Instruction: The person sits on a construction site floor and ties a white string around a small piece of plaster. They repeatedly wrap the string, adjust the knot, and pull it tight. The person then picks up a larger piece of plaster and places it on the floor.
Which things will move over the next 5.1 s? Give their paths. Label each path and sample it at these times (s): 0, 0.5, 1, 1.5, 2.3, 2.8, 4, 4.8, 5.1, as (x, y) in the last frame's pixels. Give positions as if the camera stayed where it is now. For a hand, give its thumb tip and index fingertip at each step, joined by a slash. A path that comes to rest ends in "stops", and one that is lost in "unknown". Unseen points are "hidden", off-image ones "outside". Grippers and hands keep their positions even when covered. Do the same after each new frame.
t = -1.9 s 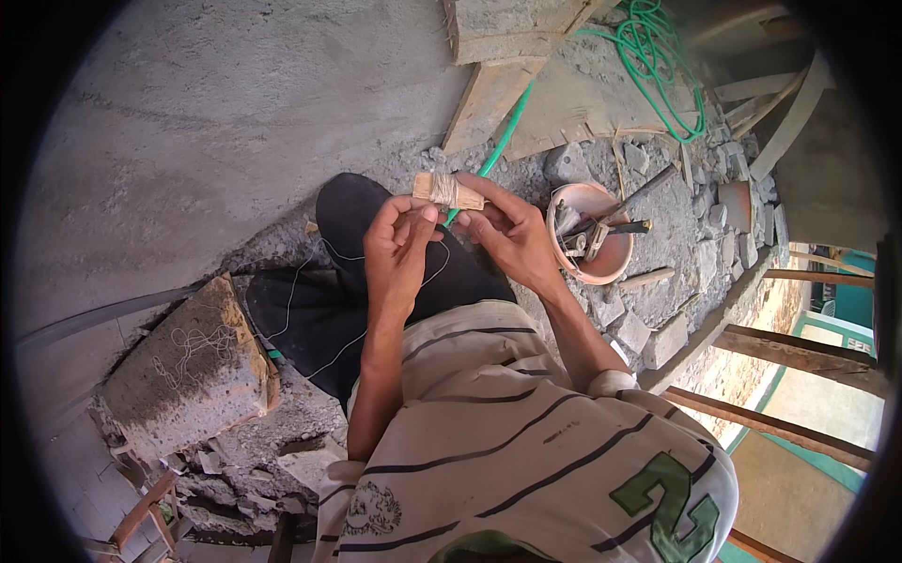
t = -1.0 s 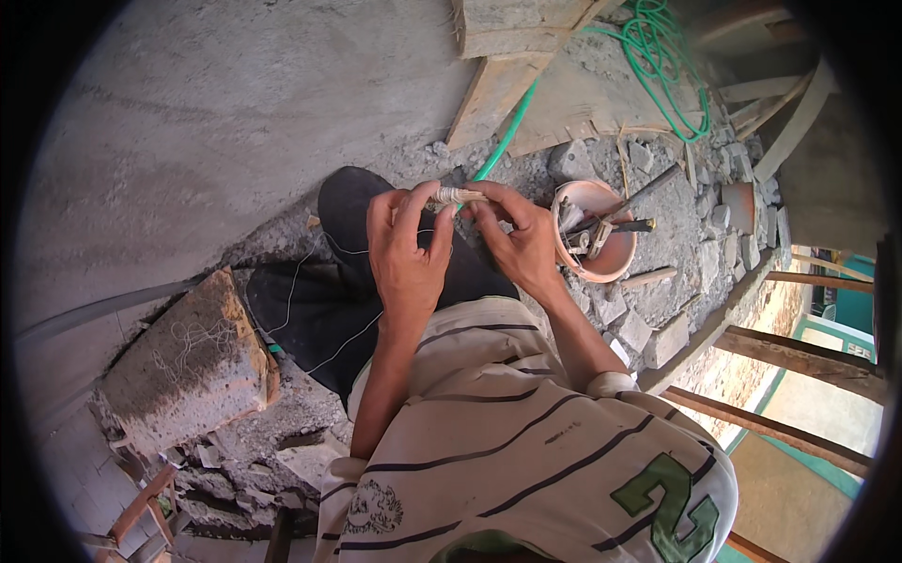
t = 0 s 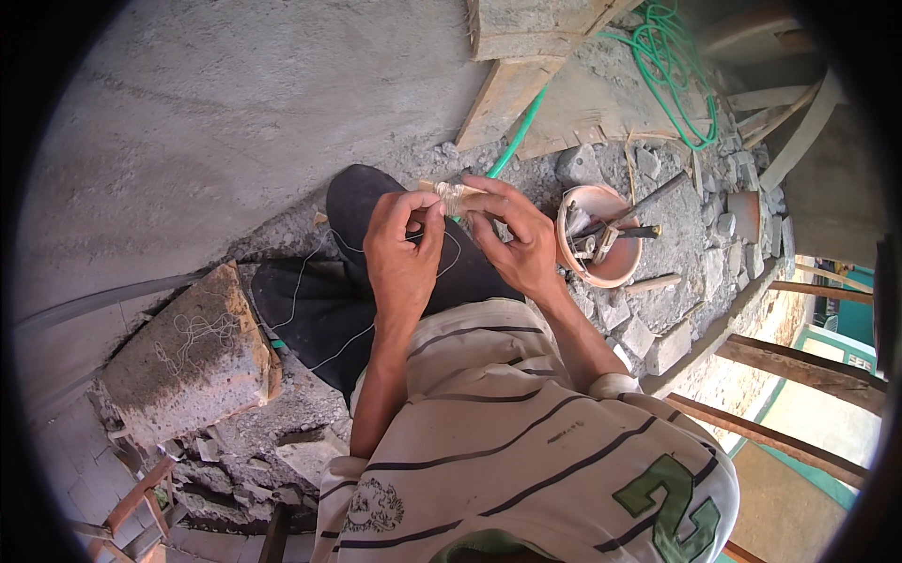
flat wooden spool wound with string: (451, 197) (450, 208) (459, 215) (453, 224) (467, 237) (451, 244) (432, 241) (434, 234) (550, 201)
left hand: (440, 208)/(433, 199) (416, 207)/(416, 183) (450, 226)/(448, 213) (462, 232)/(456, 210) (457, 229)/(453, 229) (446, 240)/(442, 232) (435, 241)/(432, 240) (443, 235)/(450, 231) (449, 233)/(446, 227)
right hand: (475, 223)/(470, 201) (484, 215)/(481, 205) (490, 230)/(489, 226) (495, 235)/(496, 230) (491, 228)/(480, 208) (469, 236)/(465, 214) (466, 246)/(467, 233) (485, 228)/(479, 221) (574, 212)/(578, 215)

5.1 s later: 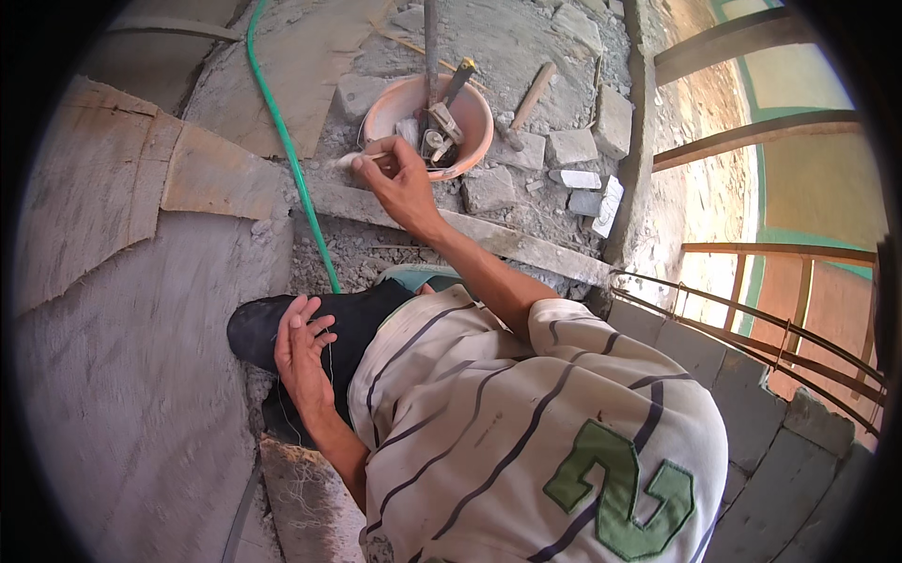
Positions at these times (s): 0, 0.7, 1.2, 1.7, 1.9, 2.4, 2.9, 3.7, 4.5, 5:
flat wooden spool wound with string: (355, 160) (396, 143) (396, 143) (396, 143) (396, 143) (396, 143) (396, 143) hidden hidden hidden
small gray rectangular block: (585, 203) (585, 203) (585, 203) (585, 203) (585, 203) (585, 203) (539, 202) (392, 212) (215, 406) (146, 466)
long loose white string: (282, 403) (282, 403) (282, 403) (282, 403) (282, 403) (282, 403) (282, 403) (282, 403) (333, 384) (270, 449)
short string scrap with a nail: hidden hidden (417, 243) (400, 235) (457, 219) hidden hidden hidden hidden hidden
left hand: (295, 315)/(301, 298) (289, 318)/(293, 304) (377, 268)/(379, 252) (438, 270)/(421, 234) (380, 289)/(365, 262) (254, 414)/(249, 406) (336, 384)/(310, 383) (344, 375)/(326, 378) (359, 490)/(358, 486) outside
right hand: (359, 163)/(369, 156) (517, 206)/(520, 200) (444, 222)/(453, 225) (429, 259)/(429, 261) (495, 194)/(493, 201) (538, 202)/(532, 186) (527, 202)/(534, 198) (397, 213)/(396, 214) (219, 355)/(218, 345) (120, 393)/(130, 388)

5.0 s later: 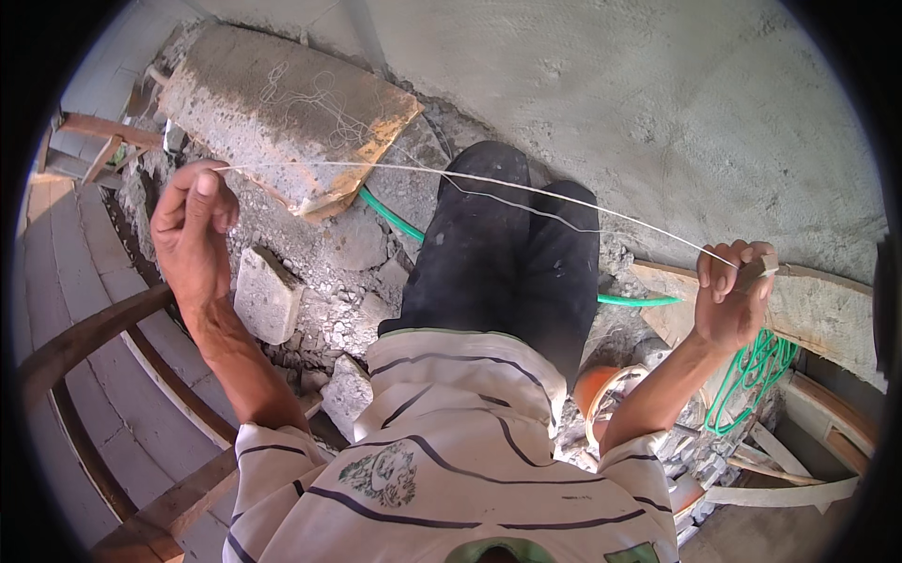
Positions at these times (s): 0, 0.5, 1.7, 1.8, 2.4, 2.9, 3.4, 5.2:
small gray rectangular block: (761, 267) (831, 311) (837, 403) (837, 415) (827, 398) hidden hidden (637, 278)
long loose white string: (493, 182) (504, 205) (475, 317) (471, 331) (451, 336) (561, 298) (520, 276) (558, 268)
left hand: (202, 178)/(220, 165) (229, 205)/(231, 207) (167, 245)/(170, 248) (172, 236)/(176, 238) (156, 245)/(158, 245) (527, 230)/(534, 282) (573, 179)/(589, 186) (567, 299)/(566, 311)
right hand: (769, 287)/(749, 253) (836, 321)/(830, 300) (839, 409)/(834, 398) (841, 417)/(839, 402) (828, 397)/(825, 387) (442, 360)/(458, 337) (481, 362)/(485, 355) (605, 280)/(602, 248)

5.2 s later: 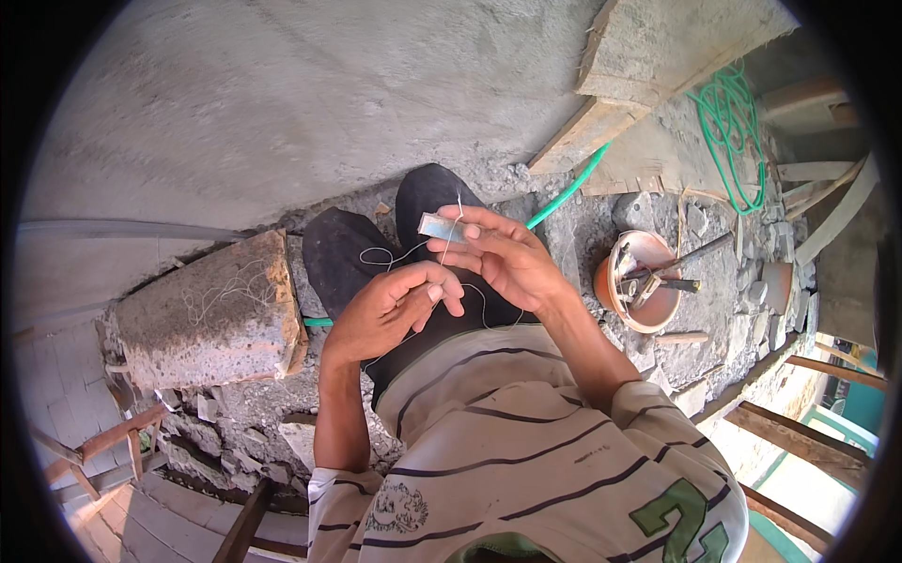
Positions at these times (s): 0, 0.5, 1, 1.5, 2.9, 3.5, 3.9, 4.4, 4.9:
small gray rectangular block: (443, 228) (458, 223) (458, 230) (466, 235) (470, 244) (477, 219) (476, 213) (471, 272) (478, 233)
long loose white string: (445, 253) (448, 255) (411, 247) (424, 228) (458, 282) (496, 250) (493, 248) (452, 249) (471, 242)
left hand: (441, 286)/(456, 291) (431, 278)/(441, 275) (470, 253)/(462, 253) (473, 256)/(472, 268) (444, 244)/(445, 258) (495, 284)/(498, 297) (493, 288)/(495, 298) (441, 243)/(449, 261) (464, 252)/(468, 267)
right hand: (469, 233)/(446, 211) (474, 221)/(470, 213) (472, 223)/(474, 227) (475, 228)/(477, 233) (491, 249)/(482, 228) (499, 213)/(489, 204) (503, 212)/(491, 195) (489, 247)/(482, 246) (490, 233)/(486, 229)

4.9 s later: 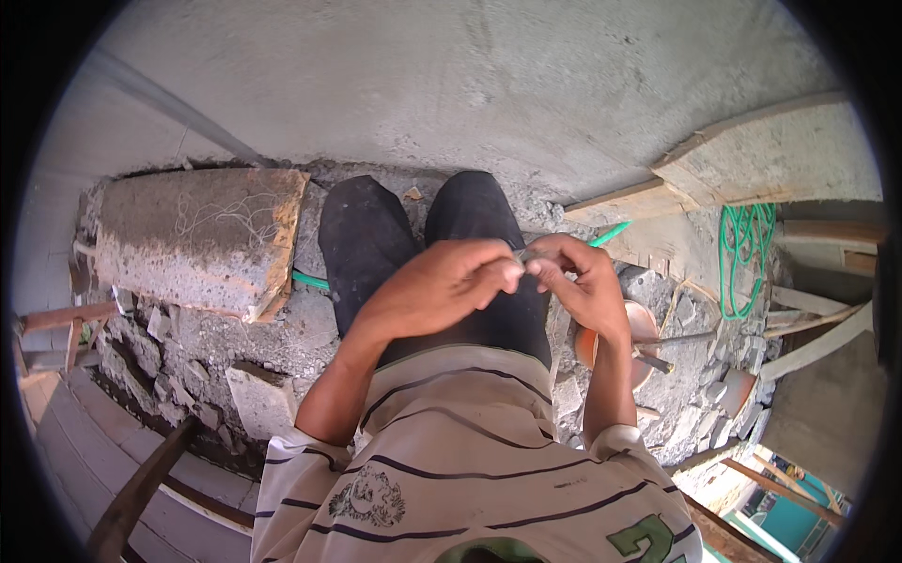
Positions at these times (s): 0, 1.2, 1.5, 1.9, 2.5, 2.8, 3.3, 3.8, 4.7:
small gray rectangular block: (524, 258) (546, 263) (539, 248) (533, 292) (506, 269) (527, 246) (528, 319) (559, 256) (574, 221)
long loose white string: (519, 263) (362, 309) (358, 333) (384, 326) (377, 329) (381, 323) (362, 328) (385, 316) (389, 331)
left hand: (514, 271)/(508, 285) (520, 291)/(523, 306) (525, 300)/(529, 315) (506, 286)/(498, 283) (499, 308)/(500, 322) (529, 309)/(524, 313) (507, 286)/(508, 292) (544, 310)/(538, 304) (555, 329)/(560, 314)
right hand: (537, 261)/(532, 256) (565, 264)/(552, 245) (562, 251)/(548, 236) (533, 287)/(533, 275) (530, 264)/(523, 238) (541, 256)/(544, 239) (547, 315)/(540, 296) (564, 251)/(568, 240) (594, 242)/(594, 221)

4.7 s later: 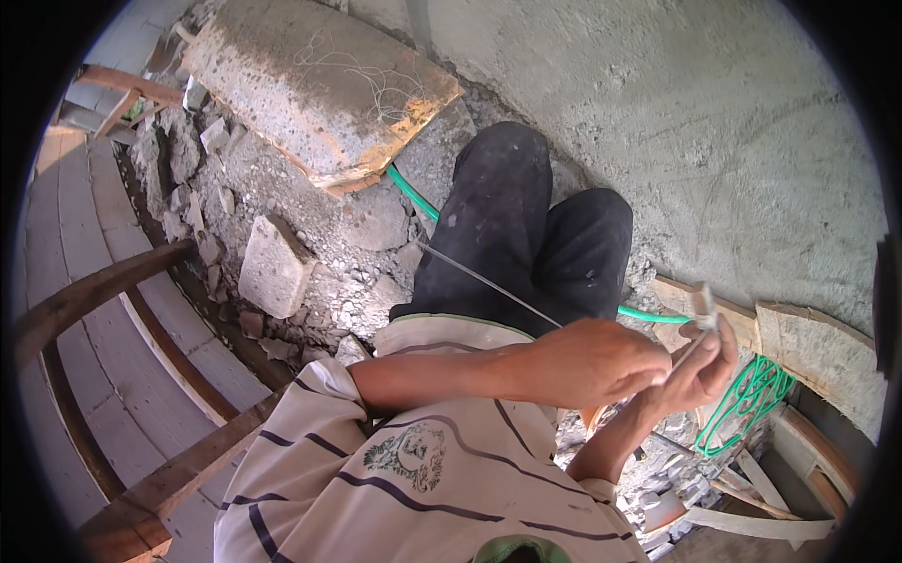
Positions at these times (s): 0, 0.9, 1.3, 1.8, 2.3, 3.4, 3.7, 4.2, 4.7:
small gray rectangular block: (703, 307) (654, 313) (627, 313) (640, 369) (652, 369) (616, 280) (626, 268) (616, 267) (565, 301)
long loose white string: (496, 287) (497, 255) (481, 240) (482, 248) (495, 260) (573, 280) (576, 272) (571, 272) (552, 268)
left hand: (657, 383)/(660, 372) (638, 339)/(626, 332) (619, 308)/(608, 296) (620, 296)/(615, 292) (627, 312)/(613, 311) (574, 290)/(588, 279) (552, 282)/(569, 266) (546, 270)/(549, 265) (551, 261)/(550, 255)
right hand: (710, 333)/(714, 317) (656, 317)/(660, 307) (626, 329)/(638, 311) (661, 376)/(655, 353) (674, 371)/(661, 351) (639, 290)/(621, 273) (649, 282)/(629, 272) (636, 279)/(622, 266) (560, 279)/(561, 268)

